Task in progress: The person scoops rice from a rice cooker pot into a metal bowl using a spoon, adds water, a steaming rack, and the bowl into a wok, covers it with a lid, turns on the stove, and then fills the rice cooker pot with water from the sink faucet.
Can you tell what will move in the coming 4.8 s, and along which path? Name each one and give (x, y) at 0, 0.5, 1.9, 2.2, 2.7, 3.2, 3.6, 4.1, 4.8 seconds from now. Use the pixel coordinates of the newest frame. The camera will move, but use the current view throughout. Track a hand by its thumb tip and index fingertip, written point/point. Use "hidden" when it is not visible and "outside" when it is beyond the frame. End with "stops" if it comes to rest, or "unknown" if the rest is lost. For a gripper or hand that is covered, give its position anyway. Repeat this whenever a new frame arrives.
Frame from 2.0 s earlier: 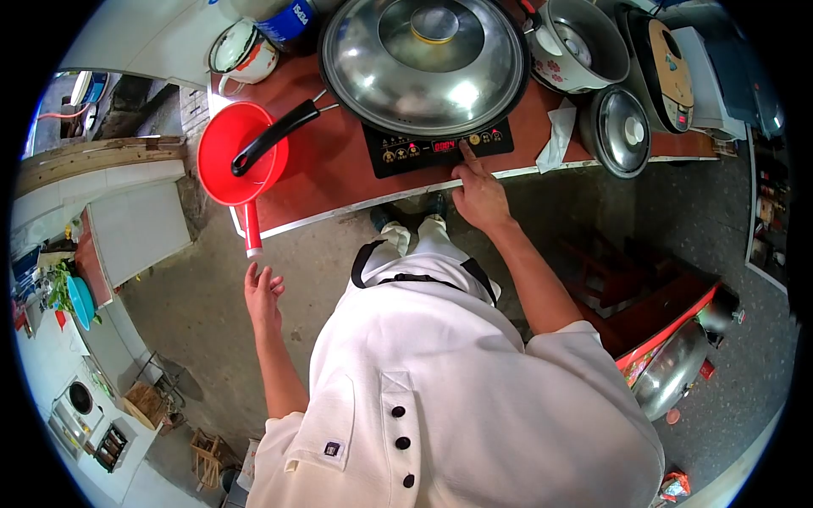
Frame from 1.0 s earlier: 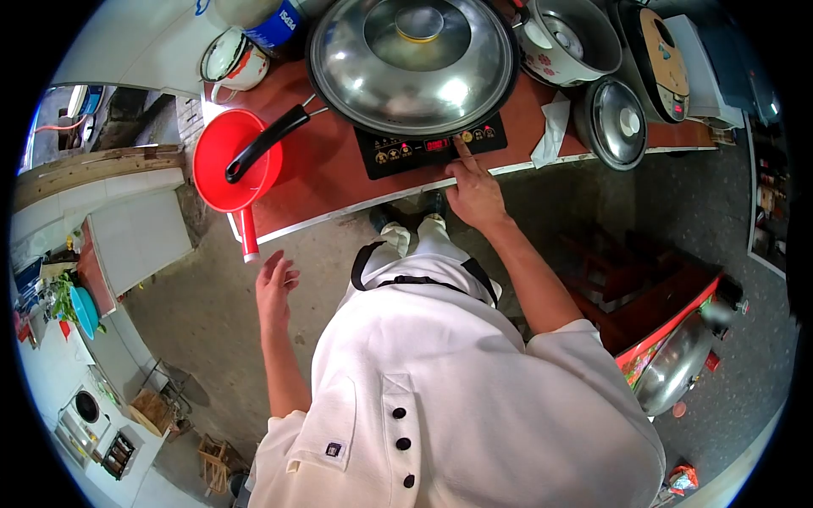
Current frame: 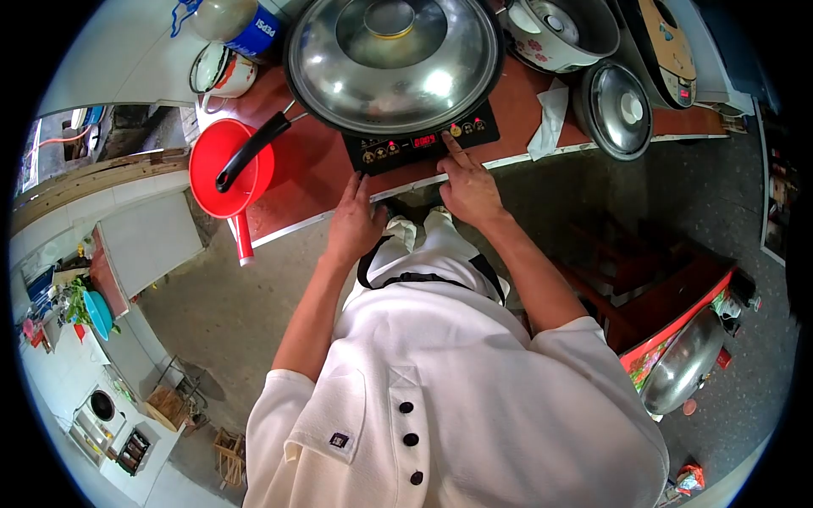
red plastic water ladle: (231, 174) (231, 174) (225, 206) (217, 286) (228, 379) (208, 400) (170, 388) (129, 378) (125, 392)
dark rice cooker pot: (605, 109) (605, 109) (616, 140) (526, 197) (222, 324) (158, 337) (132, 330) (113, 342) (108, 362)
small steel lid with white knob: (621, 109) (621, 109) (630, 141) (542, 199) (212, 335) (152, 347) (128, 336) (109, 346) (106, 367)
left hand: (381, 209)/(363, 175) (379, 211)/(363, 179) (262, 238)/(265, 242) (258, 314)/(263, 316) (263, 398)/(266, 399) (227, 404)/(230, 405) (180, 394)/(182, 394) (137, 391)/(139, 389) (130, 397)/(131, 398)
right hand: (449, 184)/(446, 170) (446, 182)/(443, 169) (634, 179)/(629, 168) (578, 222)/(573, 202) (238, 316)/(234, 312) (155, 326)/(156, 328) (130, 327)/(130, 325) (111, 342)/(111, 338) (106, 360)/(106, 359)

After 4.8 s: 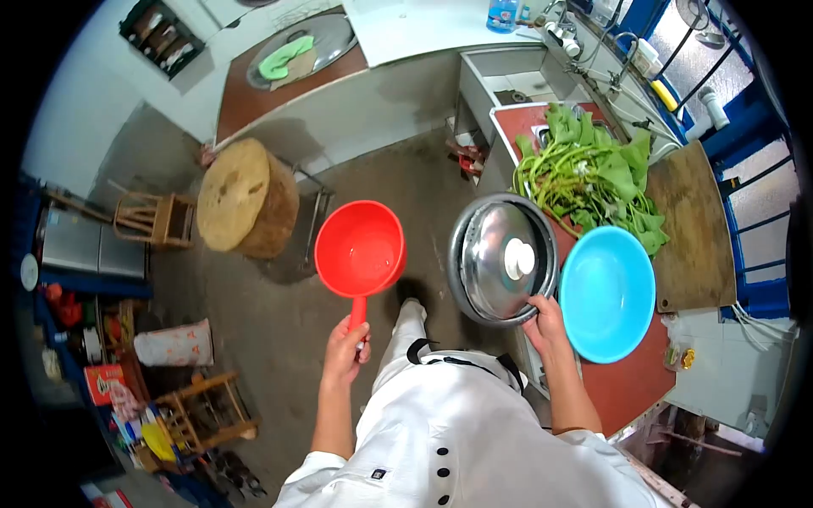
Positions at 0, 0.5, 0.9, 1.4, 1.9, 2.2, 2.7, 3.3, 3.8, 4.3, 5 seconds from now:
red plastic water ladle: (361, 254) (375, 75) (375, 33) (390, 20) stops
dark rice cooker pot: (502, 259) (496, 162) (488, 85) (512, 72) (521, 94) stops
small steel lid with white knob: (504, 260) (499, 160) (487, 81) (511, 67) (517, 88) (515, 95) (523, 65) (522, 74) (518, 64) (508, 69) (505, 60)
left hand: (366, 324)/(364, 325) (362, 112)/(360, 114) (372, 51)/(371, 54) (379, 31)/(379, 33) (352, 40)/(356, 48) (427, 39)/(424, 47) (509, 68)/(510, 67) (518, 67)/(521, 68) (510, 59)/(513, 59) (502, 65)/(504, 65) (489, 46)/(491, 58)
right hand: (530, 296)/(526, 282) (511, 189)/(510, 184) (504, 96)/(503, 94) (514, 80)/(514, 81) (519, 100)/(522, 105) (519, 107)/(522, 113) (515, 104)/(518, 112) (562, 25)/(579, 36) (573, 36)/(576, 29) (550, 45)/(559, 47) (497, 66)/(500, 66)

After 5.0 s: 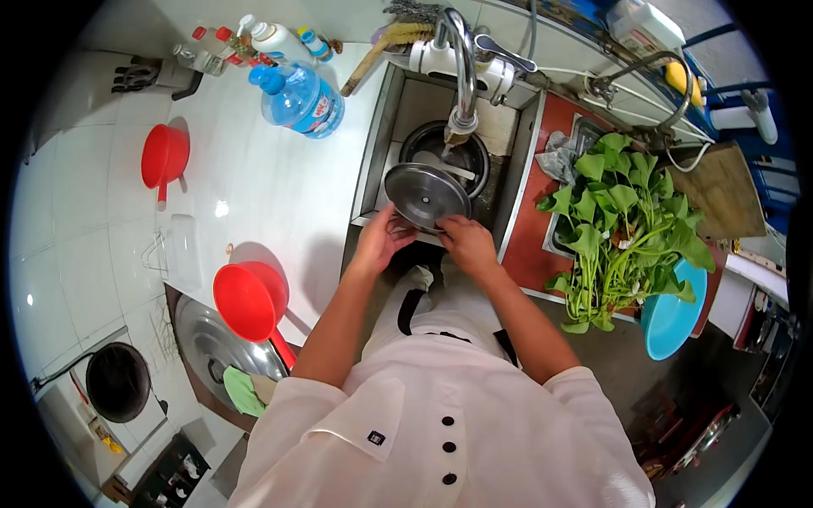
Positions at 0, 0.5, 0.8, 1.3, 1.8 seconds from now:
small steel lid with white knob: (427, 197) (411, 212) (351, 203) (300, 188) (305, 195)
left hand: (385, 203)/(401, 204) (377, 247)/(384, 244) (328, 230)/(333, 224) (285, 211)/(299, 204) (310, 235)/(323, 239)
right hand: (444, 236)/(441, 222) (434, 253)/(430, 239) (401, 267)/(391, 234) (493, 270)/(496, 254) (483, 273)/(484, 261)

